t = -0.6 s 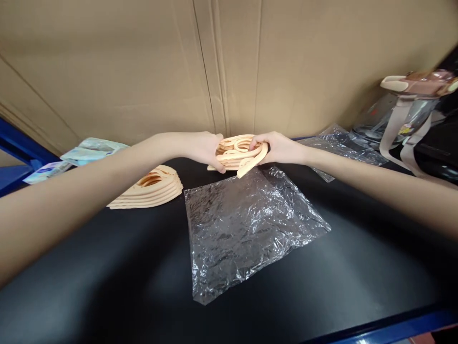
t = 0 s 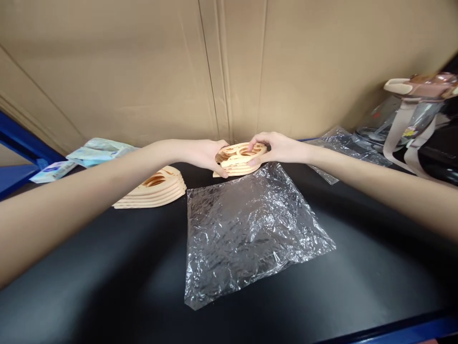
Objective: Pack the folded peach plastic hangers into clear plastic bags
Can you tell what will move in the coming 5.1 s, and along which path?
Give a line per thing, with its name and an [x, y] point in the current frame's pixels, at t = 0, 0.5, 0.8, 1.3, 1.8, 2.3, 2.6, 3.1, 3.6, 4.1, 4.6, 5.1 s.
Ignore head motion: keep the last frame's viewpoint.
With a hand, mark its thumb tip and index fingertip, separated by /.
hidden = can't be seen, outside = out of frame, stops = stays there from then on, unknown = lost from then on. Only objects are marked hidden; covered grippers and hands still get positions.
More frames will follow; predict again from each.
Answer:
left hand: [229, 178]/[233, 156] [231, 175]/[234, 137] [229, 177]/[235, 140] [231, 178]/[238, 145] [232, 178]/[238, 146] [226, 115]/[214, 120] [210, 123]/[215, 142] [214, 124]/[218, 141] [224, 174]/[234, 138] [225, 170]/[230, 157] [222, 174]/[239, 148] [218, 178]/[236, 141]
right hand: [248, 165]/[250, 153] [243, 168]/[244, 139] [254, 138]/[255, 133] [255, 132]/[242, 141] [253, 133]/[235, 145] [269, 133]/[257, 139] [268, 133]/[248, 141] [262, 137]/[239, 145] [266, 136]/[243, 143] [264, 137]/[239, 147] stops

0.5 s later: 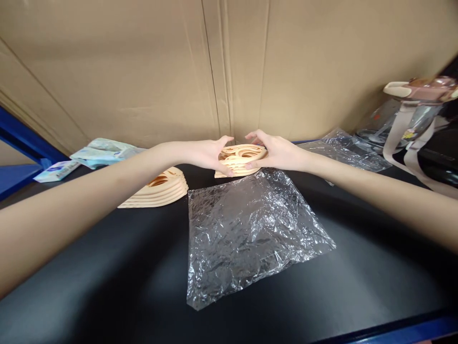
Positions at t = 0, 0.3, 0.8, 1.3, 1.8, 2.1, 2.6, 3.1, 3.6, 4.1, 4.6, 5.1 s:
left hand: [233, 175]/[236, 138] [230, 178]/[237, 142] [233, 179]/[239, 146] [233, 179]/[239, 147] [228, 116]/[215, 122] [212, 125]/[216, 143] [216, 125]/[219, 142] [226, 174]/[235, 139] [226, 170]/[231, 158] [224, 175]/[240, 149] [220, 179]/[238, 142] [225, 175]/[231, 124]
right hand: [245, 169]/[245, 140] [256, 139]/[256, 134] [257, 134]/[244, 142] [255, 134]/[236, 146] [270, 135]/[258, 140] [270, 135]/[249, 143] [264, 139]/[240, 146] [267, 137]/[244, 144] [266, 139]/[241, 149] [265, 139]/[241, 149] [267, 137]/[242, 148] [274, 131]/[264, 137]

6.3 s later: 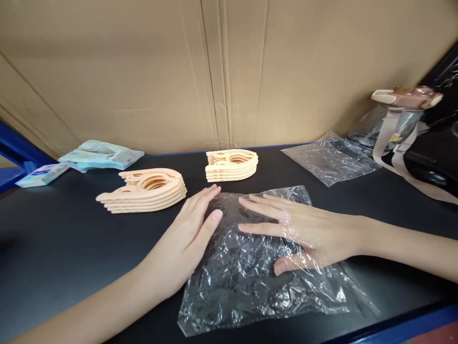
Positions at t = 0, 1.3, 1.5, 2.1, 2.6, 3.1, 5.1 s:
clear plastic bag: [258, 260] [265, 258] [267, 261] [266, 262] [267, 262] [269, 258] [269, 258]
folded peach plastic hanger: [232, 156] [232, 156] [232, 156] [232, 156] [232, 156] [232, 156] [331, 212]
left hand: [218, 212]/[222, 190] [205, 286]/[213, 195] [190, 307]/[212, 195] [200, 278]/[217, 193] [196, 277]/[214, 196] [193, 278]/[214, 196] [206, 240]/[215, 196]
right hand: [277, 277]/[238, 229] [282, 252]/[253, 209] [282, 255]/[253, 207] [282, 262]/[250, 217] [287, 263]/[253, 212] [290, 158]/[285, 160] [333, 227]/[314, 179]

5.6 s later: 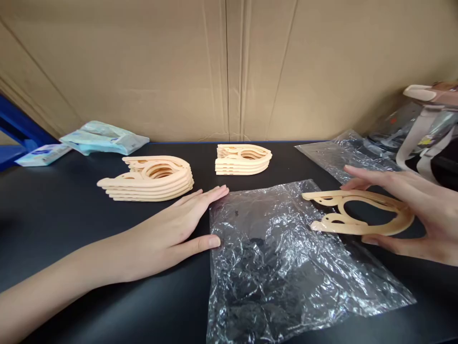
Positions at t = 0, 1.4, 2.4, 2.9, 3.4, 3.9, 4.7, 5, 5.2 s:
folded peach plastic hanger: [360, 213] [269, 209] [254, 216] [250, 216] stops
folded peach plastic hanger: [243, 152] [243, 152] [243, 152] [243, 152] [243, 152] [244, 152] [340, 165] [399, 228] [379, 247]
left hand: [215, 239]/[225, 189] [216, 239]/[227, 189] [218, 242]/[227, 186] [218, 239]/[225, 185] [220, 234]/[225, 183] [216, 235]/[225, 185] [215, 232]/[225, 184] [224, 245]/[247, 210] [225, 248]/[247, 215]
right hand: [361, 227]/[345, 171] [298, 213]/[290, 173] [307, 209]/[288, 178] [310, 216]/[287, 179] [320, 173]/[310, 155] [249, 171]/[245, 130] [334, 186]/[331, 123] [389, 241]/[381, 177] [382, 267]/[365, 198]

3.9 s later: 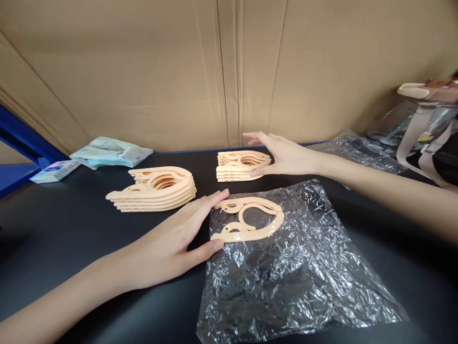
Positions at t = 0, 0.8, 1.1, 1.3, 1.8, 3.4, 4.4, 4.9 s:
folded peach plastic hanger: [243, 159] [335, 168] [397, 229] [379, 248] [327, 260] [263, 281] [257, 281] [257, 281]
left hand: [220, 242]/[226, 192] [219, 238]/[227, 191] [228, 251]/[248, 216] [229, 254]/[249, 220] [223, 247]/[248, 220] [216, 242]/[244, 220] [215, 243]/[246, 222] [217, 243]/[247, 215]
right hand: [250, 177]/[243, 137] [333, 188]/[325, 128] [392, 241]/[378, 177] [387, 268]/[364, 200] [343, 287]/[319, 213] [358, 278]/[321, 238] [278, 173]/[269, 140] [250, 177]/[241, 143]

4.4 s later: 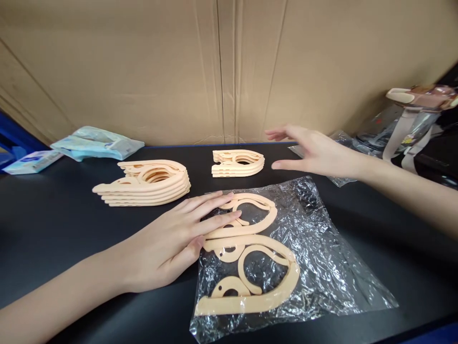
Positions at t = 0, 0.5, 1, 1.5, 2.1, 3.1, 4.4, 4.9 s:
folded peach plastic hanger: [238, 157] [238, 158] [328, 163] [337, 216] [273, 212] [249, 214] [248, 211] [245, 211]
left hand: [209, 237]/[240, 217] [211, 238]/[242, 210] [209, 236]/[238, 207] [208, 236]/[237, 209] [203, 231]/[232, 201] [206, 213]/[221, 185] [213, 216]/[225, 189] [214, 214]/[227, 190]
right hand: [273, 169]/[265, 137] [245, 173]/[236, 140] [337, 179]/[334, 141] [354, 235]/[343, 188] [292, 232]/[287, 179] [300, 217]/[321, 209] [288, 214]/[276, 214] [282, 215]/[275, 212]

